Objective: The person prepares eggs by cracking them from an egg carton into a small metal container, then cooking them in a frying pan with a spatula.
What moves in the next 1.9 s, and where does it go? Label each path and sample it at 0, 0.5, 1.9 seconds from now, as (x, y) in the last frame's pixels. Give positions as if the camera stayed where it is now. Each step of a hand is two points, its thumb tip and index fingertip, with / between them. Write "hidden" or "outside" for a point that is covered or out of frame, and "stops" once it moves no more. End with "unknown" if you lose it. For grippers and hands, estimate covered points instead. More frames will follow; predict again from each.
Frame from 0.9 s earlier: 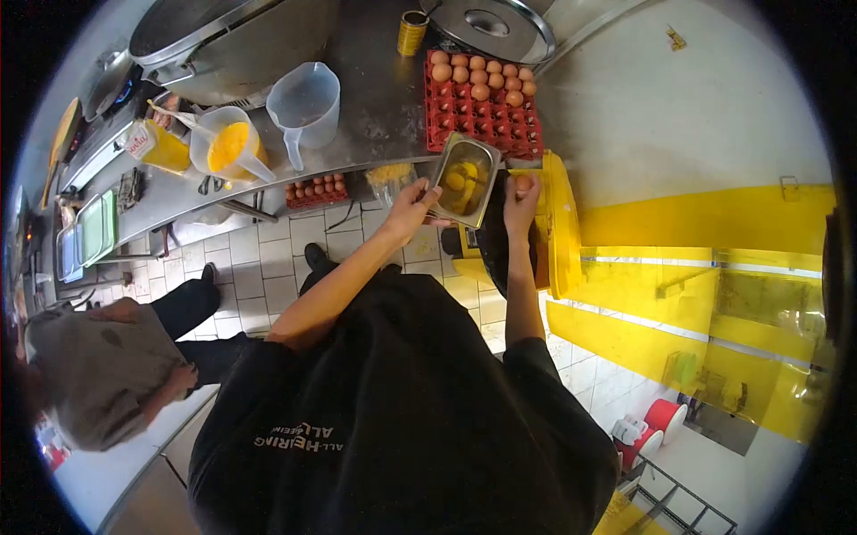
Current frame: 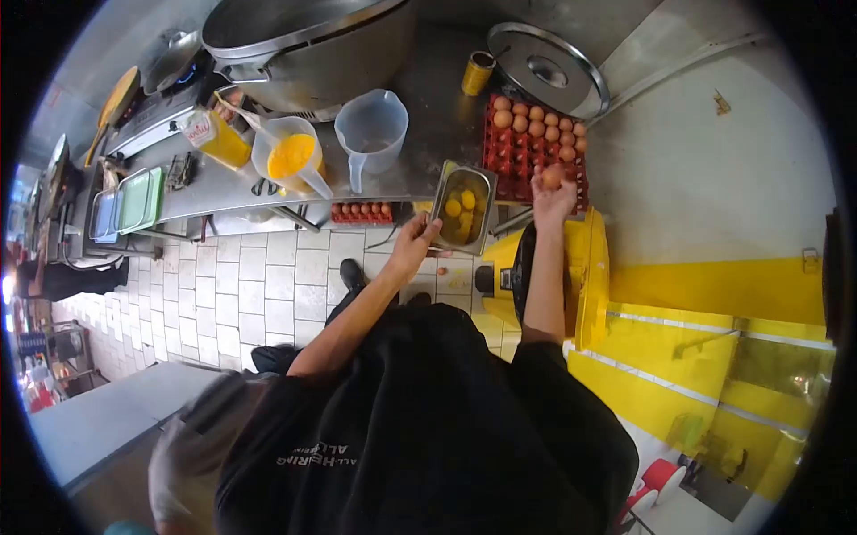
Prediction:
small rectangular metal container: (463, 207) (489, 221) (508, 232)
brown egg: (552, 177) (530, 231) (534, 202)
left hand: (440, 221)/(439, 229) (463, 229)/(463, 236) (488, 236)/(490, 238)
right hand: (567, 172)/(557, 170) (528, 218)/(529, 223) (528, 201)/(543, 185)

